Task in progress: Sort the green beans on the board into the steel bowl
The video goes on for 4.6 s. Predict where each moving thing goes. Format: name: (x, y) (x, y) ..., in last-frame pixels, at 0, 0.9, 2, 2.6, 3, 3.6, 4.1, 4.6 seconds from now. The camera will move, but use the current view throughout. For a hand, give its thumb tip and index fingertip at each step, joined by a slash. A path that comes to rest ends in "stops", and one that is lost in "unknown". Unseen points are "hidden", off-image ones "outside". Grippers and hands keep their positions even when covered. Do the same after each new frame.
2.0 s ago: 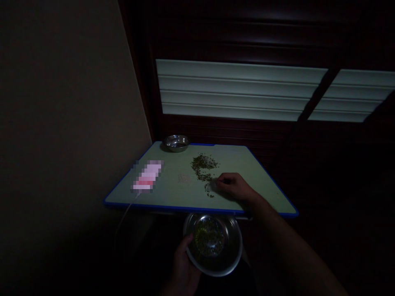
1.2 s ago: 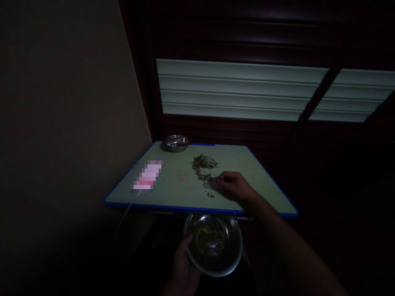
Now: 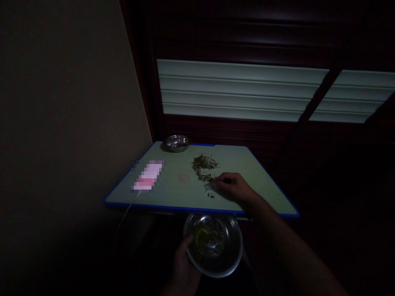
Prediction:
clear plastic spoon: (209, 186) (207, 187) (205, 202) (212, 174) (208, 184) (220, 178) (209, 186) (197, 180)
left hand: (194, 235)/(199, 230) (194, 234)/(199, 227) (192, 232)/(196, 221) (191, 233)/(194, 223) stops
right hand: (216, 184)/(218, 186) (213, 186)/(212, 186) (213, 205)/(214, 208) (216, 176)/(219, 178) (216, 186)/(217, 186) (225, 179)/(229, 180) (216, 192)/(218, 193) (200, 187)/(201, 189)

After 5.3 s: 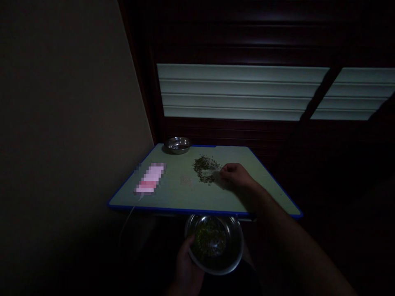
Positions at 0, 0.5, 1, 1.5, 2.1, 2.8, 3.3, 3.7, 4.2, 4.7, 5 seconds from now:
clear plastic spoon: (215, 173) (214, 177) (214, 175) (213, 178) (215, 177) (215, 179) (215, 178) (215, 178) (212, 181) (214, 180) (214, 179)
right hand: (218, 174)/(222, 176) (220, 180)/(219, 181) (220, 177)/(219, 179) (218, 180)/(219, 183) (222, 180)/(222, 182) (220, 183)/(222, 184) stops

